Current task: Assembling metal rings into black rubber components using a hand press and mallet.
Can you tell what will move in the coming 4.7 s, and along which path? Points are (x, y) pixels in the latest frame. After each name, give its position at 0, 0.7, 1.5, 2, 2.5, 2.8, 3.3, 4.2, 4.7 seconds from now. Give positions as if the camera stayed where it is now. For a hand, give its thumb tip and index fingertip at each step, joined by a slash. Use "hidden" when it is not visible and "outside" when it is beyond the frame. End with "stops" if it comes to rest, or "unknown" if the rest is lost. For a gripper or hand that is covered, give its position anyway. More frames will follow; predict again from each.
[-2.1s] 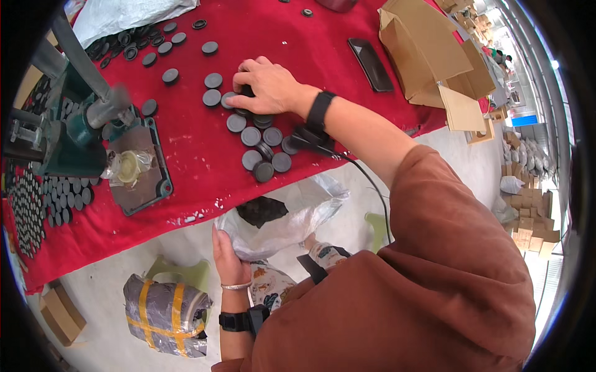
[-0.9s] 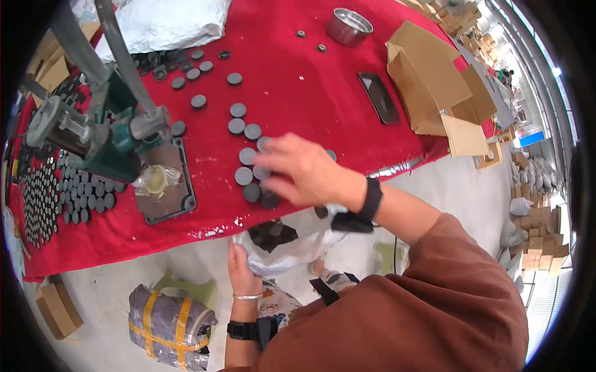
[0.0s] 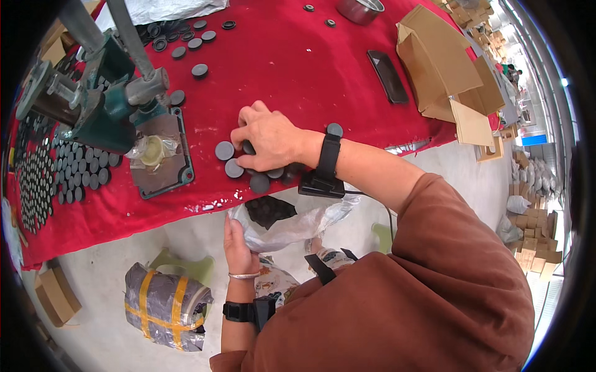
white woven plastic sack: (289, 221) (274, 232) (277, 226) (270, 228) (284, 226) (286, 227) (287, 227) (286, 229) (289, 225)
black rubber disc: (195, 44) (195, 44) (195, 44) (195, 44) (195, 44) (195, 44) (195, 44) (196, 53) (210, 72)
black rubber disc: (209, 36) (209, 36) (209, 36) (209, 36) (209, 36) (209, 36) (209, 36) (228, 77) (242, 107)
bunch of black rubber discs: (251, 156) (233, 168) (275, 157) hidden hidden hidden hidden hidden hidden
left hand: (233, 220)/(237, 207) (229, 221)/(232, 207) (231, 222)/(235, 208) (232, 223)/(234, 209) (237, 230)/(238, 218) (241, 232)/(240, 220) stops
right hand: (245, 164)/(246, 145) (241, 192)/(232, 179) (263, 177)/(271, 152) (295, 234)/(285, 219) (254, 144)/(253, 127) (186, 99)/(176, 82) (202, 82)/(203, 61) (194, 59)/(195, 52) (217, 141)/(207, 122)

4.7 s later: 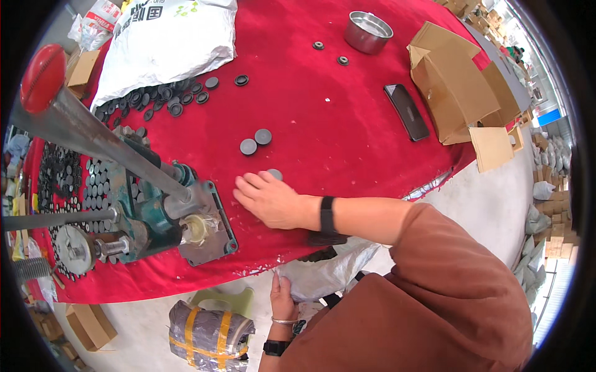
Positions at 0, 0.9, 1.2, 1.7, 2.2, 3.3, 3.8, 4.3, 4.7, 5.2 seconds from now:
white woven plastic sack: (326, 268) (332, 265) (333, 264) (335, 264) (332, 265) (314, 275) (321, 283) (326, 265) (329, 267) (331, 265)
black rubber disc: (263, 137) (320, 158) (321, 159) (318, 156) (318, 157) (247, 274) (163, 257) stops
black rubber disc: (248, 146) (248, 146) (248, 146) (248, 146) (248, 146) (248, 146) (248, 146) (246, 141) (275, 158) (297, 172)
black rubber disc: (235, 137) (280, 189) stops
black rubber disc: (274, 175) (296, 181) (296, 181) (296, 181) (296, 181) (296, 181) (296, 181) (296, 181) (296, 181) hidden
right hand: (254, 207)/(241, 190) (319, 151)/(326, 142) (315, 156)/(332, 153) (316, 156)/(331, 155) (318, 162)/(329, 156) (246, 281)/(244, 272) (186, 264)/(180, 258) (247, 154)/(243, 137) (277, 166)/(268, 149) (303, 182)/(291, 165)

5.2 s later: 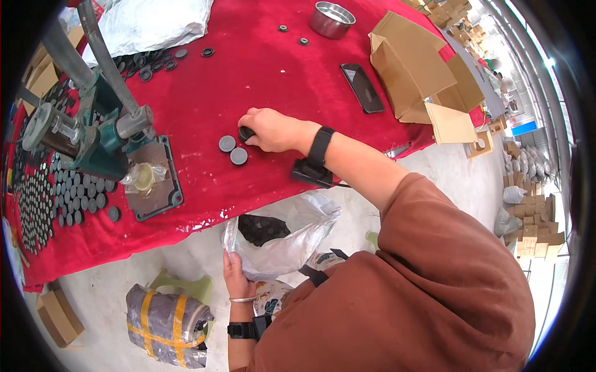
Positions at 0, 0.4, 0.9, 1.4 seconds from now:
white woven plastic sack: (282, 237) (282, 238) (274, 247) (272, 250)
black rubber disc: (246, 133) (243, 128) (233, 163) hidden
left hand: (232, 253)/(231, 241) (231, 253)/(231, 242) (228, 253)/(230, 241) (226, 264)/(234, 253)
right hand: (251, 143)/(241, 127) (238, 140)/(238, 124) (227, 180)/(228, 172) (268, 242)/(273, 231)

